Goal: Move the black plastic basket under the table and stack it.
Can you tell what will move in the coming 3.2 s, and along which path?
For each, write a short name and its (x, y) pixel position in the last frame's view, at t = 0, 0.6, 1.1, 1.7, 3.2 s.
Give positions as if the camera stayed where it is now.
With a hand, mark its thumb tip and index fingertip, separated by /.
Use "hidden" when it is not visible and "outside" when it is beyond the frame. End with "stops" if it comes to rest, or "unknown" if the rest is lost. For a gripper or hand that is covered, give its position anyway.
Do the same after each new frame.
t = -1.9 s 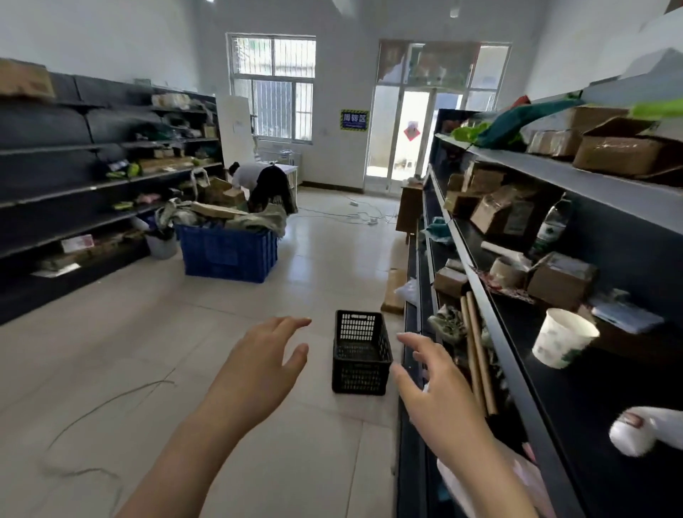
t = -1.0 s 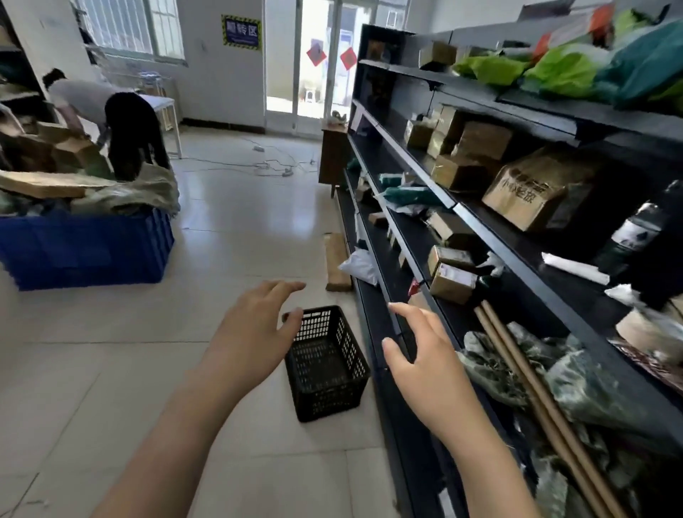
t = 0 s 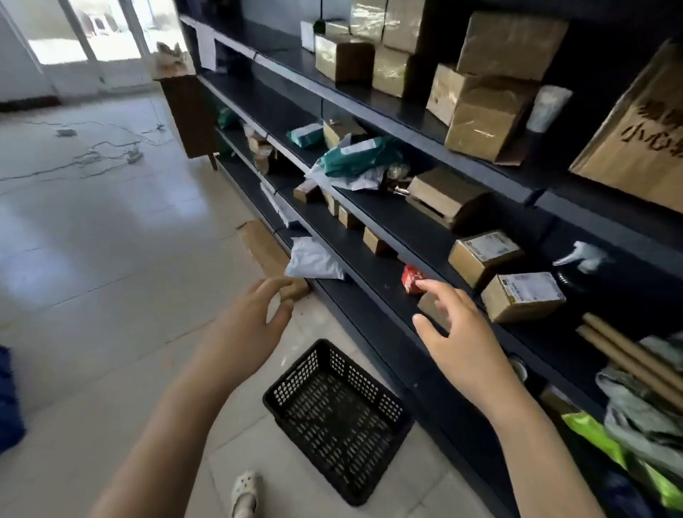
black plastic basket: (337, 420) (337, 420) (337, 420) (336, 420) (302, 280)
left hand: (292, 299)/(298, 279) (307, 277)/(318, 273) (311, 348)/(317, 341) (288, 371)/(286, 376) outside
right hand: (416, 311)/(413, 276) (374, 337)/(388, 321) (377, 408)/(394, 402) (381, 444)/(399, 444) unknown

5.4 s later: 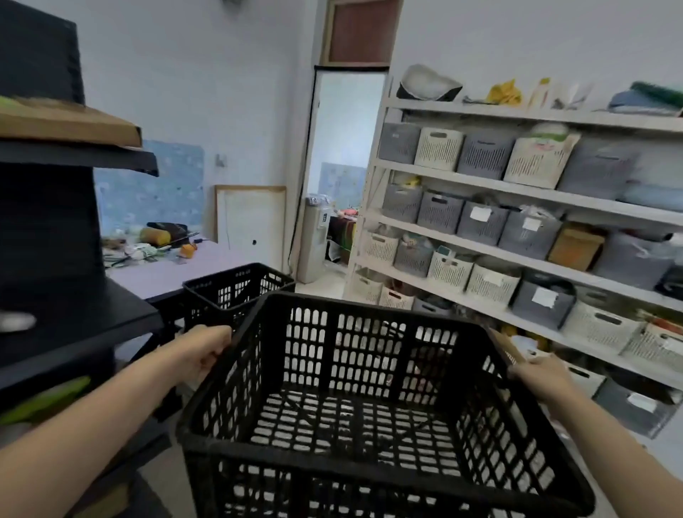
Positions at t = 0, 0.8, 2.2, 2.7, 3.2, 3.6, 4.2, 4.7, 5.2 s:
black plastic basket: (368, 417) (322, 287) (247, 257) (247, 261) (249, 258) (256, 253) (242, 266) (242, 249) (239, 250)
left hand: (224, 343)/(218, 342) (261, 256)/(262, 256) (202, 241)/(207, 244) (203, 236)/(202, 251) (214, 242)/(210, 246) (231, 249)/(231, 253) (235, 299)/(230, 304) (236, 300)/(225, 304) (235, 300)/(216, 301)
right hand: (510, 380)/(515, 382) (380, 251)/(381, 250) (277, 226)/(278, 225) (276, 223)/(278, 225) (287, 228)/(285, 231) (302, 239)/(299, 242) (292, 277)/(298, 269) (292, 277)/(296, 274) (292, 278)/(296, 278)

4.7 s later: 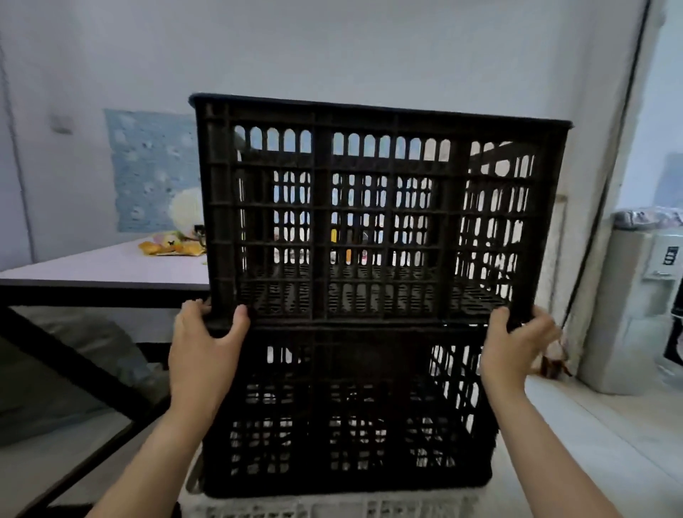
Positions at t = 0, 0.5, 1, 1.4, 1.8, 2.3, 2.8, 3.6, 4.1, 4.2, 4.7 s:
black plastic basket: (374, 216) (364, 215) (359, 213) (355, 208) (356, 200) (356, 200) (356, 200) (356, 200) (356, 200) (356, 200) hidden
left hand: (245, 307)/(218, 311) (235, 303)/(200, 294) (224, 301)/(200, 298) (219, 304)/(195, 296) (235, 355)/(206, 337) (232, 461)/(213, 448) (224, 468)/(207, 452) (219, 475)/(214, 458) (214, 498)/(190, 486) outside outside
right hand: (502, 308)/(523, 303) (497, 309)/(517, 313) (489, 309)/(509, 316) (490, 307)/(509, 316) (478, 348)/(512, 325) (454, 426)/(481, 408) (446, 431)/(472, 425) (439, 453)/(463, 433) (435, 509)/(459, 498) outside outside

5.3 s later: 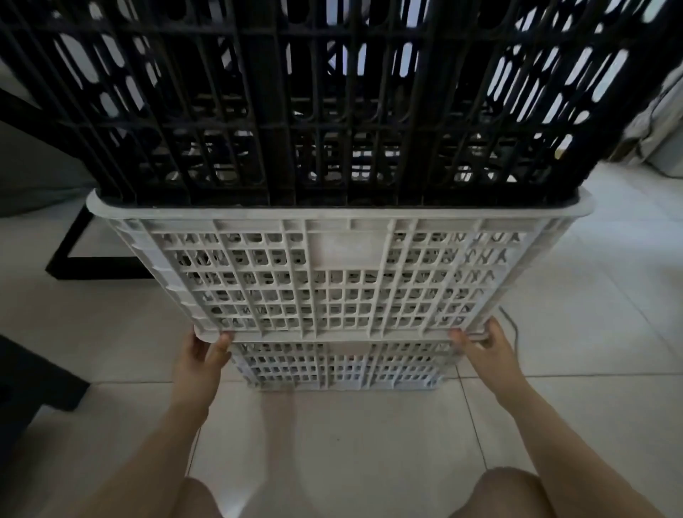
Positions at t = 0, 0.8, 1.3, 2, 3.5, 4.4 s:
left hand: (229, 333)/(222, 318) (228, 332)/(196, 321) (234, 340)/(197, 325) (233, 336)/(215, 326) (139, 212)/(78, 190) (202, 204)/(112, 182)
right hand: (452, 331)/(462, 314) (449, 328)/(465, 305) (449, 330)/(473, 301) (446, 332)/(455, 320) (538, 220)/(589, 196) (488, 209)/(553, 182)

